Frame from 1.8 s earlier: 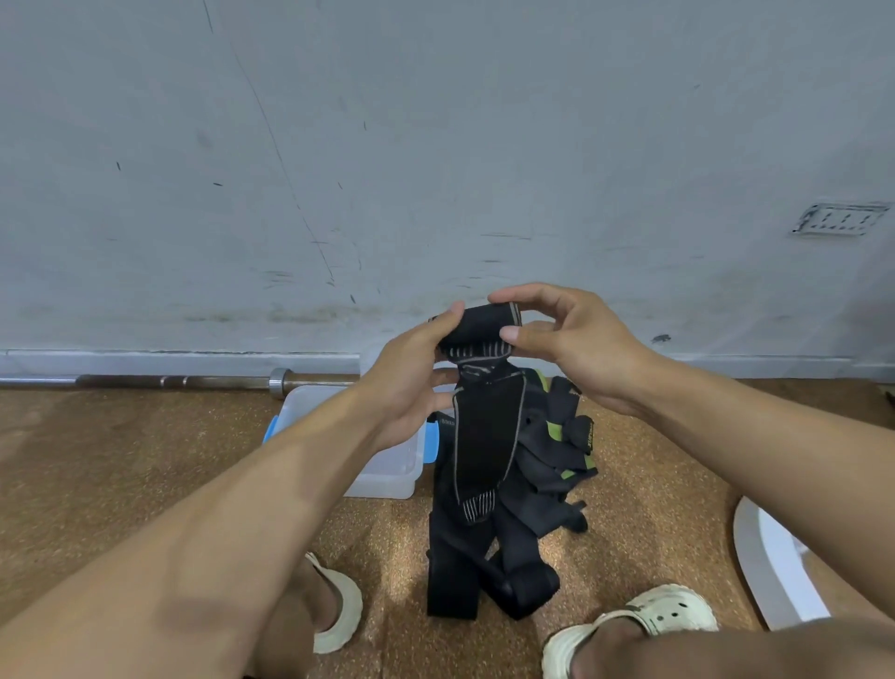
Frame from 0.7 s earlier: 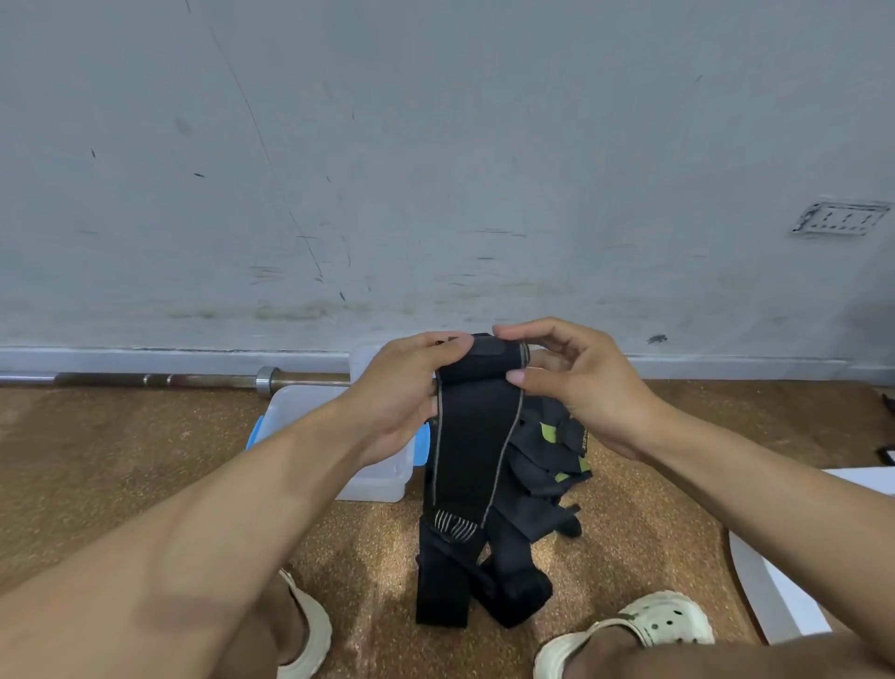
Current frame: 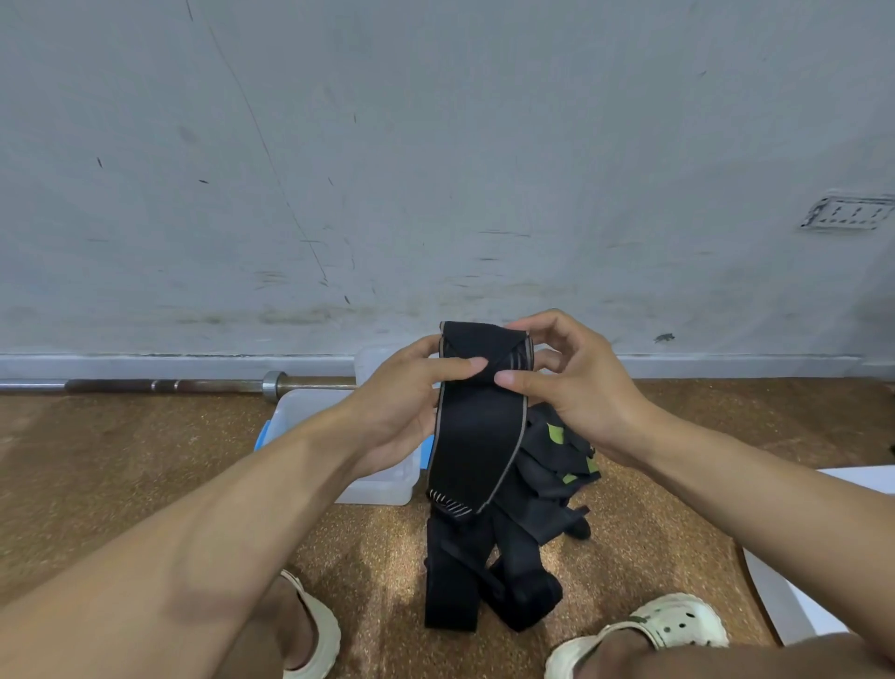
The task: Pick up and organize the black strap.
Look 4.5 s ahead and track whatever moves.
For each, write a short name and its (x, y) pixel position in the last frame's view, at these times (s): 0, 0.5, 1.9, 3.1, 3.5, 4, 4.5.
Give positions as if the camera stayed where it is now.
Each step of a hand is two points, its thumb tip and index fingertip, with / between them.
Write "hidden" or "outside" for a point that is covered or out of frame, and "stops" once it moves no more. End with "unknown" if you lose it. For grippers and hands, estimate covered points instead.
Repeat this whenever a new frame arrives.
black wrap with white stripes: (480, 406) (462, 419) (467, 422) (466, 419) (469, 415) (475, 412) (470, 398)
left hand: (482, 362)/(488, 347) (459, 349)/(470, 335) (474, 357)/(469, 362) (478, 373)/(461, 337) (475, 382)/(467, 346) (485, 383)/(470, 350) (477, 380)/(471, 351)
right hand: (498, 379)/(507, 337) (494, 361)/(484, 333) (476, 394)/(478, 326) (493, 367)/(474, 347) (495, 393)/(484, 342) (496, 385)/(493, 320) (497, 373)/(488, 332)

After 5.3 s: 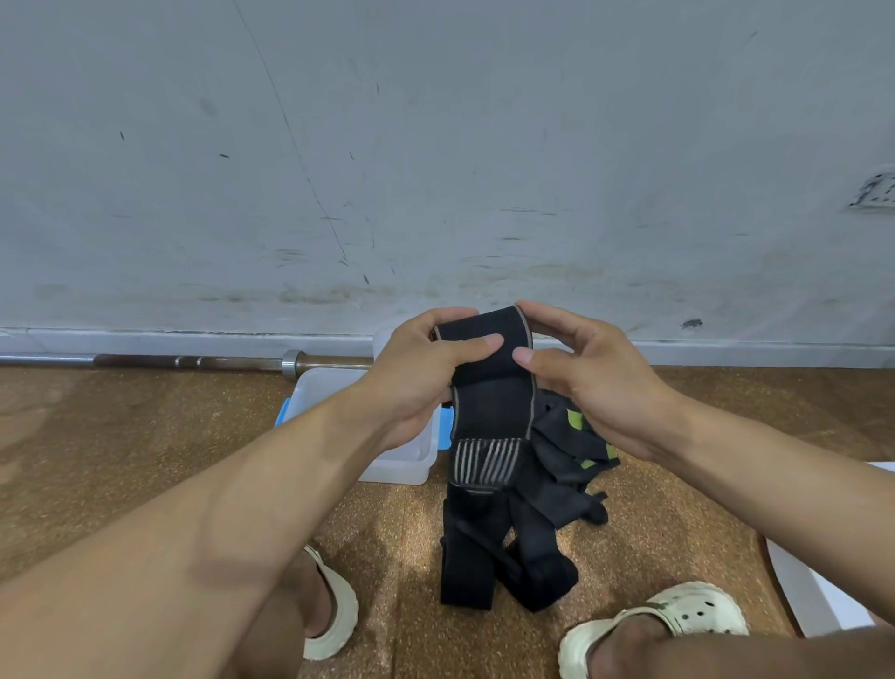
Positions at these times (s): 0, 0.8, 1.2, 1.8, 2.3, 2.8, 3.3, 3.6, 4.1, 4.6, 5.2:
black wrap with white stripes: (491, 385) (494, 380) (481, 380) (491, 355) (494, 346) (493, 340) (513, 341) (519, 339) (472, 375) (460, 365) (468, 385)
left hand: (500, 339)/(483, 315) (472, 315)/(494, 332) (462, 334)/(483, 307) (467, 315)/(474, 312) (472, 296)/(488, 322) (487, 331)/(483, 311) (505, 343)/(496, 331) (508, 333)/(495, 327) (434, 288)/(442, 352) (417, 354)/(444, 366) (461, 357)/(458, 374)
right hand: (520, 350)/(515, 306) (520, 359)/(515, 321) (502, 334)/(480, 332) (515, 353)/(500, 306) (519, 351)/(509, 319) (516, 333)/(505, 307) (515, 377)/(515, 308) (516, 368)/(521, 300) (449, 403)/(459, 323) (466, 370)/(483, 312) (472, 372)/(472, 351)

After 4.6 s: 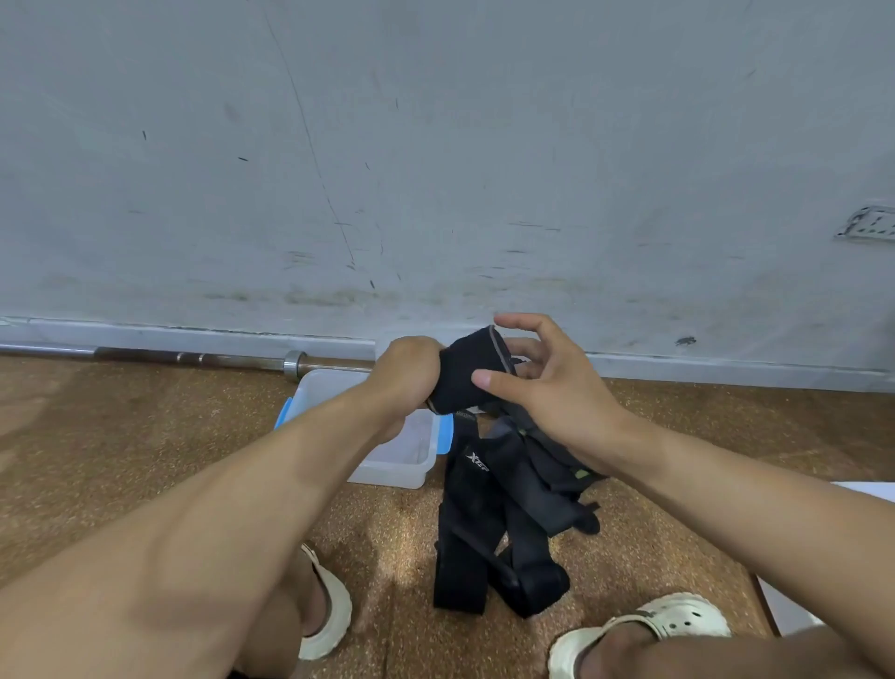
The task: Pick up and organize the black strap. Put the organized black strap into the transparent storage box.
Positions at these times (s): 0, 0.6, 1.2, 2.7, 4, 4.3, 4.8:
black wrap with white stripes: (468, 370) (470, 392) (385, 436) (299, 509) (295, 502) (287, 505) (280, 514)
left hand: (426, 358)/(451, 371) (470, 363)/(465, 379) (404, 402)/(391, 413) (284, 458)/(280, 441) (289, 454)/(284, 438) (301, 448)/(302, 429) (374, 430)/(377, 411)
right hand: (476, 375)/(494, 320) (480, 377)/(479, 358) (404, 435)/(398, 430) (317, 522)/(335, 500) (320, 539)/(332, 499) (327, 536)/(335, 502) (407, 533)/(405, 511)

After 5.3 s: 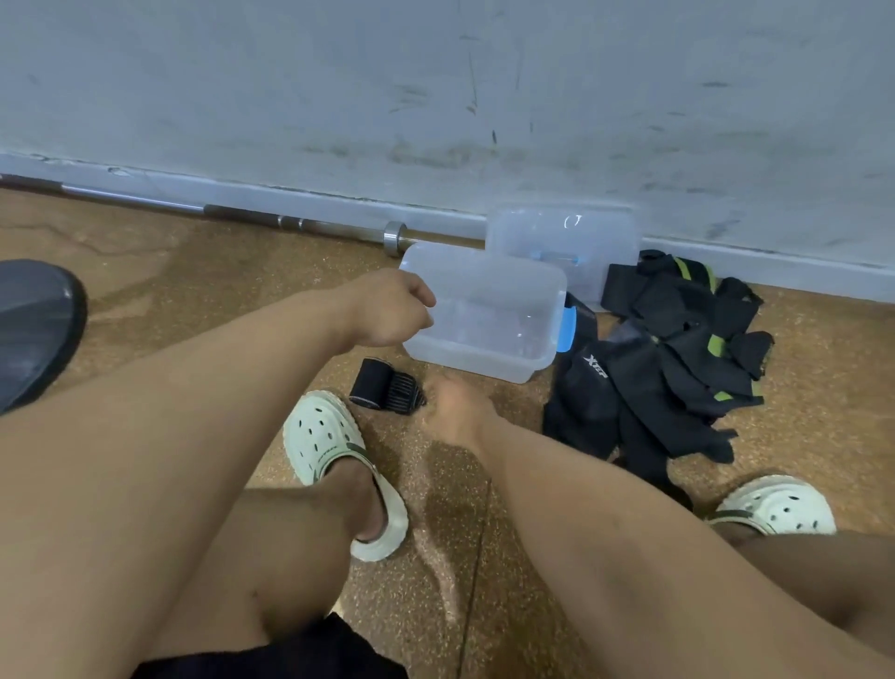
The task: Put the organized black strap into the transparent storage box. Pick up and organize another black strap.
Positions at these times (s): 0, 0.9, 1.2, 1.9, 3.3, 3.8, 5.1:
black wrap with white stripes: (383, 388) (370, 383) (367, 381) (412, 385) (432, 396) stops
black strap with yellow XUEYING logo: (661, 406) (661, 406) (661, 406) (661, 406) (661, 406) (632, 369) (697, 288)
left hand: (429, 315)/(438, 300) (358, 317)/(358, 309) (366, 314)/(365, 306) (416, 301)/(407, 293) (447, 302)/(438, 292) (615, 325)/(604, 310) (668, 248)/(647, 322)

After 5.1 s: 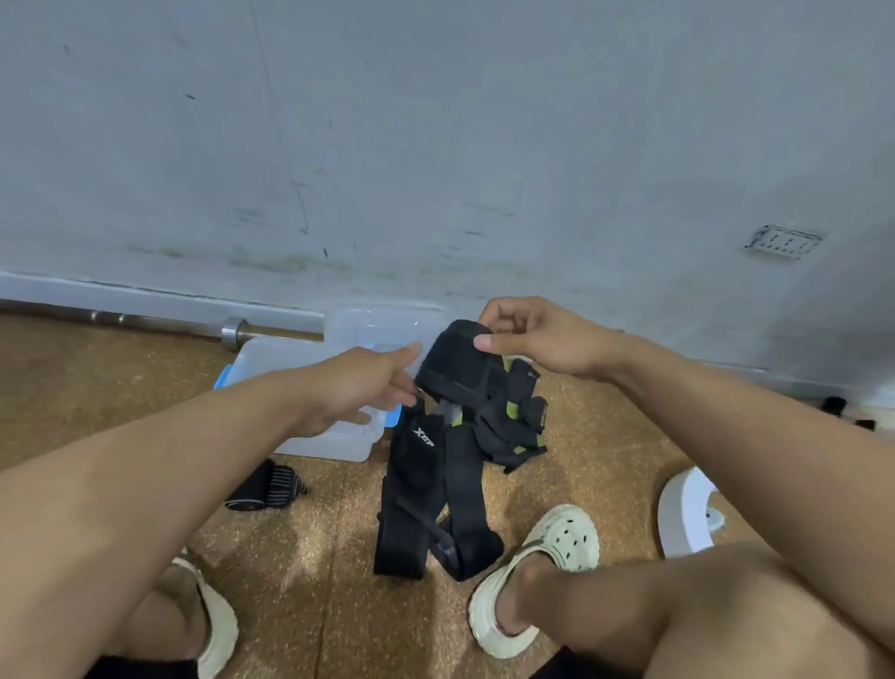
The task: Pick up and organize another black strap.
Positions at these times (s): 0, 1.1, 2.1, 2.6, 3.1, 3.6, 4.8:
black strap with yellow XUEYING logo: (459, 367) (413, 361) (379, 415) (390, 417) (383, 418) (379, 412) (373, 378)
black strap with white XTEP logo: (468, 518) (468, 518) (468, 518) (466, 516) (457, 499) (484, 390) (442, 374)
left hand: (419, 342)/(420, 392) (401, 349)/(428, 329) (384, 394)/(371, 405) (392, 403)/(381, 415) (387, 400)/(377, 413) (386, 384)/(383, 397) (360, 329)/(367, 335)
right hand: (479, 344)/(485, 350) (454, 308)/(453, 298) (459, 477)/(475, 470) (442, 471)/(478, 462) (452, 492)/(454, 485) (508, 378)/(494, 378) (449, 337)/(435, 326)

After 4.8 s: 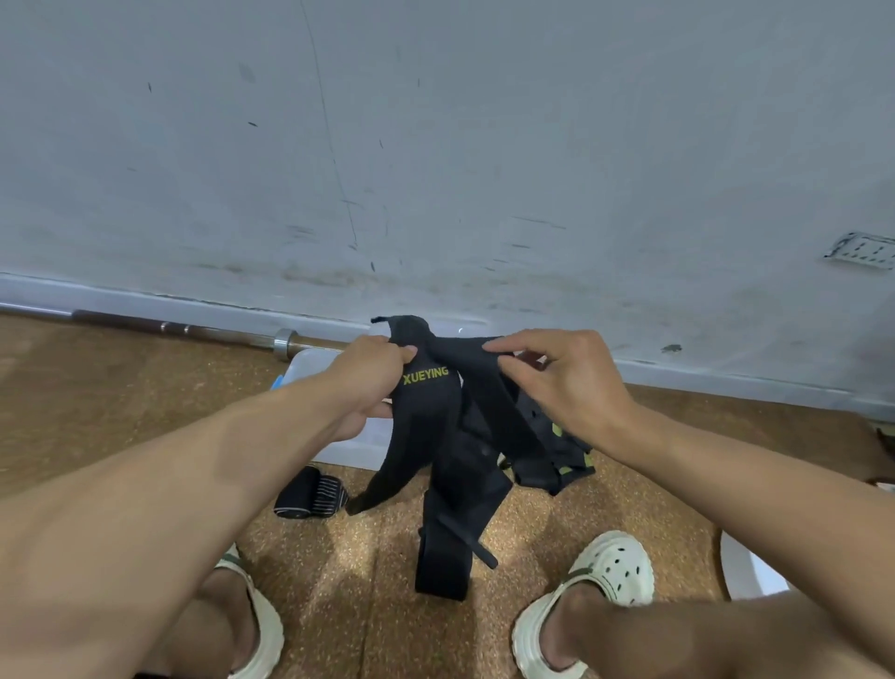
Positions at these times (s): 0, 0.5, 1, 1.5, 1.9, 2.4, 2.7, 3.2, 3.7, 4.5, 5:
black strap with yellow XUEYING logo: (422, 399) (401, 401) (422, 424) (385, 419) (383, 417) (412, 415) (403, 431) (425, 444) (487, 432) (506, 431) (439, 402)
black strap with white XTEP logo: (492, 396) (442, 408) (464, 424) (495, 417) (493, 409) (544, 509) (548, 536) (501, 523) stops
plain black wrist strap: (562, 448) (562, 448) (562, 448) (562, 448) (562, 448) (562, 448) (562, 448) (562, 448) (562, 448) (596, 388) (597, 361)
left hand: (410, 349)/(416, 354) (431, 343)/(424, 331) (453, 401)/(468, 379) (424, 379)/(423, 354) (409, 366)/(406, 364) (408, 370)/(412, 364) (413, 389)/(412, 385) (435, 407)/(436, 411) (499, 402)/(486, 405) (512, 393)/(506, 399) (440, 352)/(428, 353)
right hand: (500, 359)/(486, 347) (488, 400)/(472, 407) (489, 387)/(481, 405) (528, 424)/(557, 424) (554, 409)/(553, 396) (573, 504)/(567, 489) (573, 509)/(561, 500) (548, 469)/(536, 459) (555, 453)/(561, 442) (564, 442)/(561, 435) (533, 347)/(532, 329)

